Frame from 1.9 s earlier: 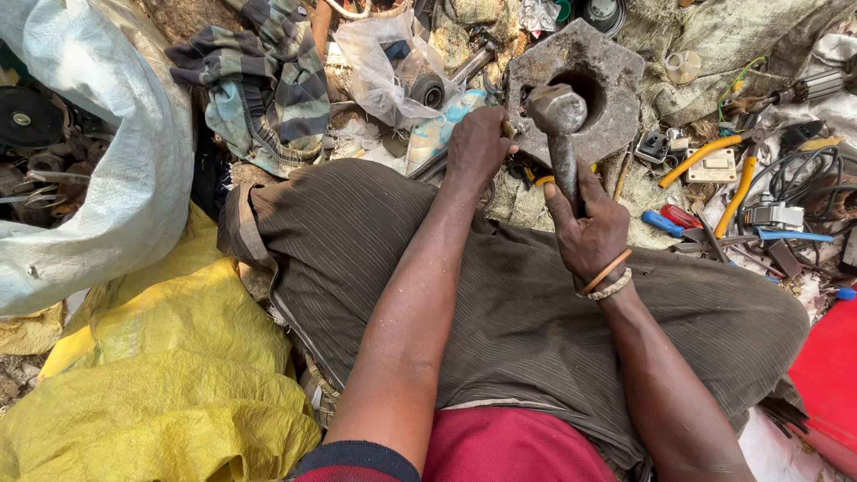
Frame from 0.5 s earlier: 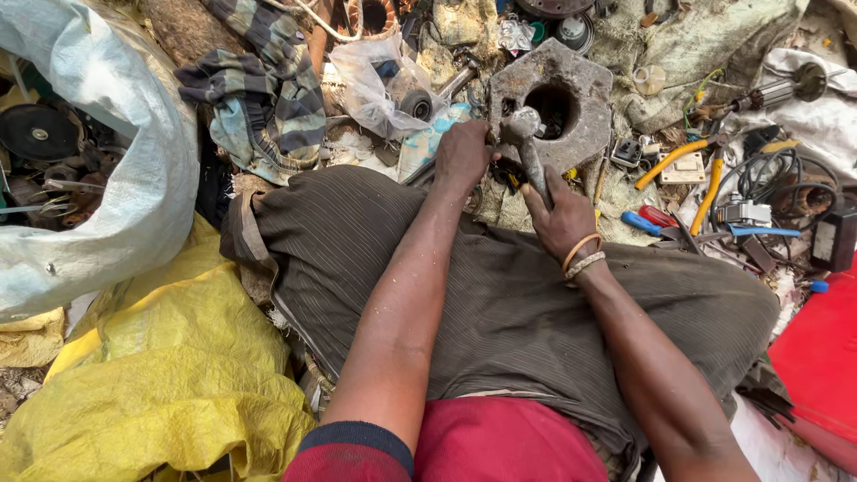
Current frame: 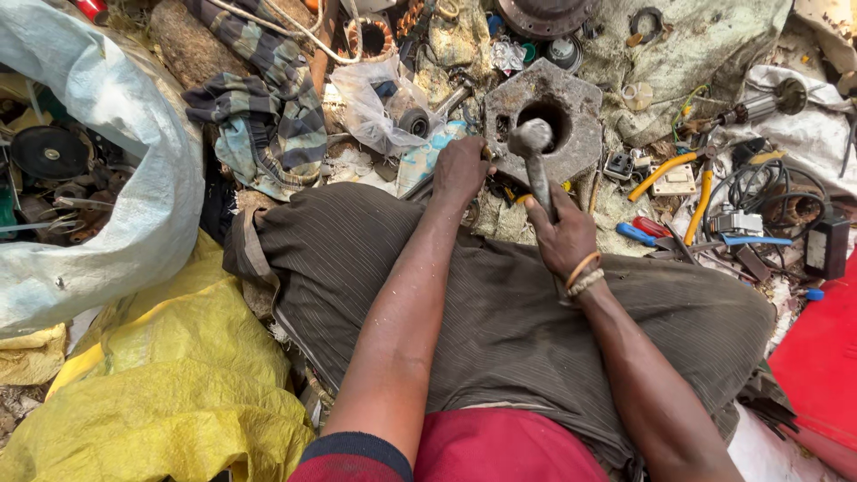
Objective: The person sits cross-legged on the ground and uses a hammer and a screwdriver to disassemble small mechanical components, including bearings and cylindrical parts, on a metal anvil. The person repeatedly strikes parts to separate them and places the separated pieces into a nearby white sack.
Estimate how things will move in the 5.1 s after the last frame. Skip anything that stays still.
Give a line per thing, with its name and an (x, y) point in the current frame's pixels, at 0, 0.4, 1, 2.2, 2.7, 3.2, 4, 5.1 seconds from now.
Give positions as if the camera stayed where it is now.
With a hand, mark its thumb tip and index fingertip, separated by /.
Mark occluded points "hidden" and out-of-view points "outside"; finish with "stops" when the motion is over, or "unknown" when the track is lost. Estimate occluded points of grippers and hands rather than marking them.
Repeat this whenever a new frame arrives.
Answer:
steel hammer: (534, 163) (525, 165) (541, 168) (552, 167) (541, 168) (522, 168) (546, 172) (551, 177)
left hand: (493, 165)/(483, 148) (490, 167)/(485, 147) (492, 167)/(482, 153) (484, 166)/(480, 156) (488, 165)/(481, 158) (488, 164)/(484, 150) (482, 167)/(481, 157) (495, 165)/(482, 129)
right hand: (532, 202)/(551, 180) (526, 203)/(545, 181) (534, 196)/(558, 168) (539, 202)/(560, 175) (531, 197)/(553, 170) (516, 203)/(533, 180) (537, 196)/(556, 171) (539, 202)/(559, 180)

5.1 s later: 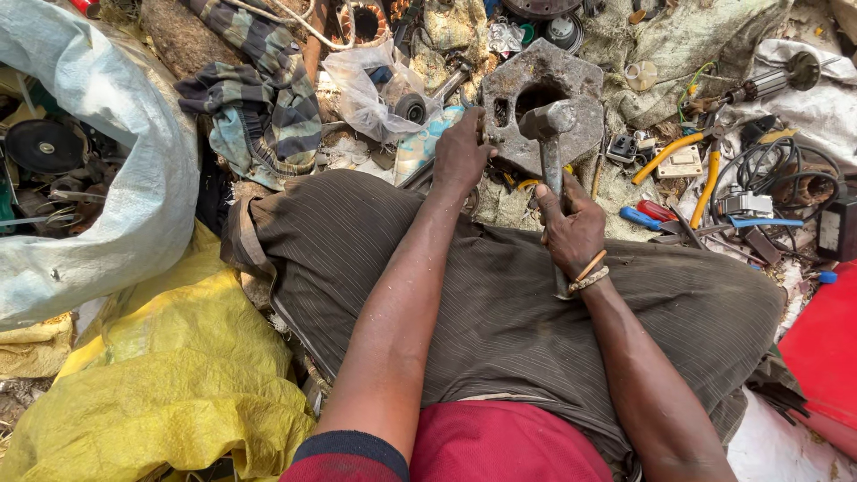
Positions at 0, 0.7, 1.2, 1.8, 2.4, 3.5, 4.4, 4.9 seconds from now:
steel hammer: (550, 161) (534, 148) (574, 198) (569, 188) stops
small metal shaft part: (485, 137) (490, 133) (483, 132) (454, 67) (454, 48) (454, 48) (461, 62) hidden
left hand: (494, 150)/(479, 113) (498, 148)/(483, 120) (495, 145)/(480, 119) (464, 88)/(451, 46) (465, 61)/(443, 32) (468, 62)/(449, 34) (472, 82)/(461, 45) (97, 73)/outside
right hand: (538, 187)/(558, 164) (527, 182)/(551, 157) (575, 200)/(563, 206) (504, 112)/(510, 107) (507, 115)/(514, 113) (496, 134)/(499, 131) (505, 143)/(510, 144) (567, 214)/(564, 214)

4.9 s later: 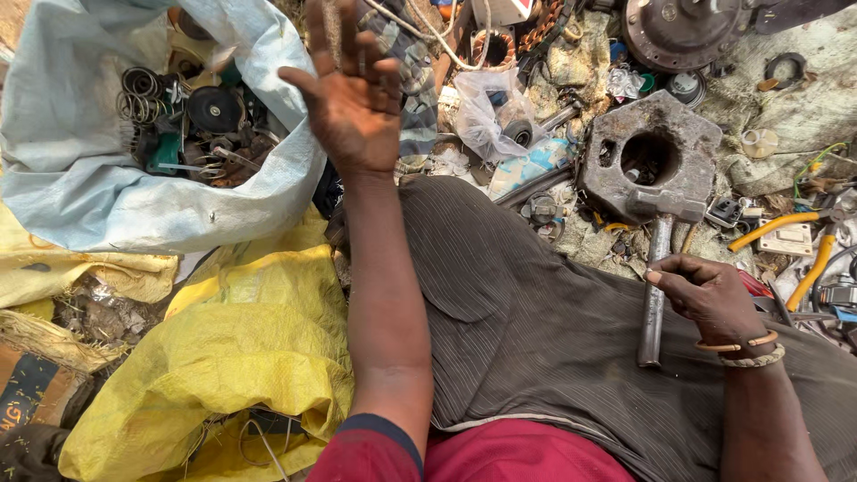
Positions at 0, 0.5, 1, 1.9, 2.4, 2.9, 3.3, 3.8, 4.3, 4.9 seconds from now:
bunch of small metal fragments: hidden (686, 300) (693, 299) (689, 292) (691, 276) (702, 273) (687, 264) (674, 265) hidden hidden
left hand: (292, 87)/(320, 27) (586, 199)/(588, 187) (680, 291)/(718, 286) (656, 248)/(667, 258) (688, 306)/(686, 292) (571, 241)/(581, 252) outside (551, 115)/(550, 114) (462, 65)/(463, 66) (499, 58)/(502, 61)
right hand: (651, 276)/(646, 276) (727, 265)/(691, 282) (842, 291)/(698, 238) (825, 286)/(690, 238) (822, 284)/(683, 234) (796, 253)/(713, 232) (755, 251)/(693, 237) (701, 244)/(683, 246) (645, 34)/(584, 60) (518, 259)/(520, 230)

